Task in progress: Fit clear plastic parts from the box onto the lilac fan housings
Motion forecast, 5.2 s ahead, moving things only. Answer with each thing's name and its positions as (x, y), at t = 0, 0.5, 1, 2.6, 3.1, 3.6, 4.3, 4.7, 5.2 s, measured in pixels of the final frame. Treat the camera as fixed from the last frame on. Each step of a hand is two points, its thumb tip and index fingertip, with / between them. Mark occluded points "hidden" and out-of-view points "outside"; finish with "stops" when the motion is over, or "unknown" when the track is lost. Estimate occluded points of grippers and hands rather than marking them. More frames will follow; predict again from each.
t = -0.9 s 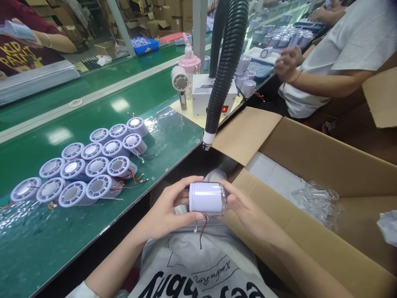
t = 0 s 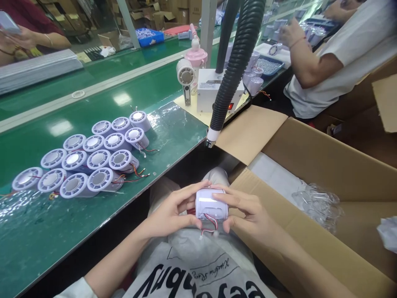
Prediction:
lilac fan housing: (212, 204) (212, 201) (210, 205) hidden (147, 82) stops
lilac fan housing: (140, 121) (140, 121) (140, 121) hidden (136, 121) (183, 156) (203, 193) (208, 192) (209, 192)
clear plastic part: hidden hidden hidden hidden hidden (249, 183) (220, 183) (220, 185) (223, 194)
left hand: (205, 228)/(211, 181) (202, 215)/(207, 181) (199, 220)/(208, 184) unknown
right hand: (219, 224)/(212, 193) (219, 220)/(217, 189) (216, 227)/(214, 190) (323, 189)/(327, 186) unknown

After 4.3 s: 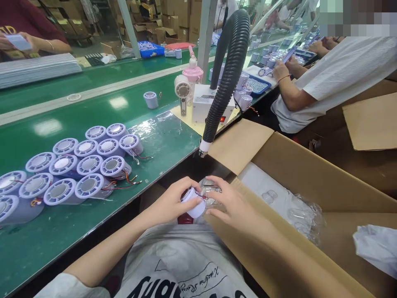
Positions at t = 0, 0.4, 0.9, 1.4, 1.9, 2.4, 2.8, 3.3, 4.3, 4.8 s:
lilac fan housing: (194, 203) (199, 201) (199, 201) (199, 209) (201, 211) (202, 212) (203, 213) (199, 207) (141, 129) (120, 102)
clear plastic part: (211, 192) (211, 195) (213, 203) (214, 207) (215, 210) (218, 212) (219, 214) (214, 209) hidden hidden
left hand: (201, 199)/(202, 193) (204, 223)/(204, 192) (201, 214)/(201, 185) (199, 232)/(204, 190) (198, 234)/(205, 192) (198, 237)/(205, 192) (200, 236)/(206, 196) (197, 222)/(200, 187) unknown
right hand: (209, 208)/(203, 200) (210, 198)/(216, 210) (211, 216)/(205, 198) (211, 221)/(209, 197) (215, 210)/(211, 197) (216, 195)/(214, 209) (213, 190)/(206, 219) (212, 223)/(208, 201) (264, 170)/(261, 172) unknown

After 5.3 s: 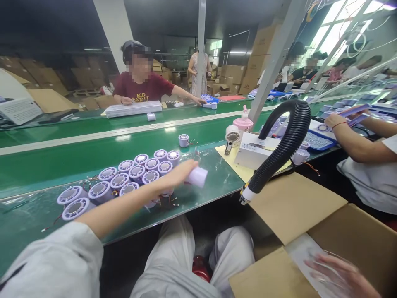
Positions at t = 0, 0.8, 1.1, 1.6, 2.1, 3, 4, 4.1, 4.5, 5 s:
lilac fan housing: (197, 176) (234, 253) (235, 252) (238, 265) (238, 267) (239, 280) (237, 281) (237, 274) (237, 215) (234, 222)
clear plastic part: hidden (251, 253) (253, 257) (258, 275) (256, 276) (259, 294) (258, 295) (258, 289) (248, 228) (247, 231)
left hand: (200, 167)/(203, 174) (236, 280)/(241, 240) (236, 275)/(240, 237) (234, 296)/(244, 243) (232, 296)/(244, 245) outside/(245, 254) outside/(243, 255) outside/(240, 243) (237, 227)/(243, 200) (232, 236)/(240, 208)

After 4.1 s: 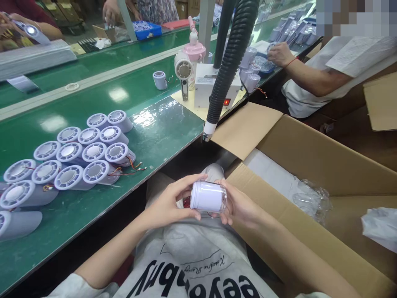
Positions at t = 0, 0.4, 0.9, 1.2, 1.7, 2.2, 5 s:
lilac fan housing: (207, 197) (205, 154) (205, 159) (207, 179) (206, 189) (207, 196) (137, 79)
lilac fan housing: (120, 121) (120, 121) (120, 121) (120, 121) (120, 121) (120, 121) (122, 106)
clear plastic part: (223, 199) (214, 161) (213, 164) (219, 183) (222, 191) (220, 199) hidden
left hand: (201, 219)/(205, 175) (203, 164)/(206, 140) (200, 173)/(204, 148) (203, 196)/(206, 167) (201, 209)/(205, 173) (201, 214)/(207, 175) (135, 107)/(125, 107)
right hand: (217, 175)/(206, 193) (211, 152)/(200, 159) (212, 153)/(203, 165) (216, 167)/(209, 197) (218, 203)/(211, 179) (214, 210)/(208, 186) unknown

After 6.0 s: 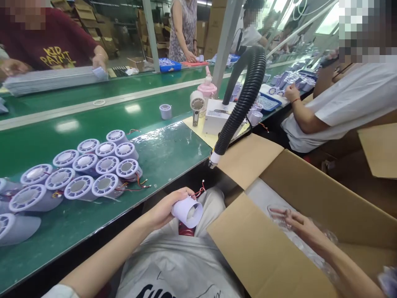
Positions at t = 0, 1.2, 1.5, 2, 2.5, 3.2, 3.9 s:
lilac fan housing: (187, 211) (201, 214) (202, 219) (203, 222) stops
clear plastic part: (279, 215) (215, 217) (217, 221) (218, 222) stops
left hand: (191, 193)/(194, 198) (200, 225)/(202, 198) (201, 240)/(206, 200) (200, 246)/(207, 203) (199, 247)/(207, 203) (199, 251)/(209, 209) (200, 246)/(206, 202)
right hand: (283, 212)/(278, 218) (211, 231)/(207, 204) (214, 234)/(212, 213) (214, 231)/(211, 210) (216, 216)/(211, 211) (215, 203)/(204, 228) (212, 240)/(208, 212)

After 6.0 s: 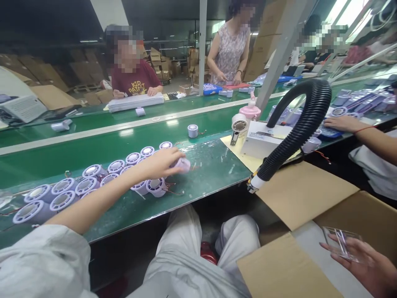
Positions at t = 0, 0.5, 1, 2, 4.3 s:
lilac fan housing: (182, 165) (226, 239) (237, 240) (242, 247) (258, 244)
clear plastic part: hidden (248, 229) (252, 239) (261, 255) hidden
left hand: (182, 167)/(185, 162) (235, 227)/(236, 234) (237, 264)/(244, 227) (238, 274)/(250, 230) (249, 232)/(264, 241)

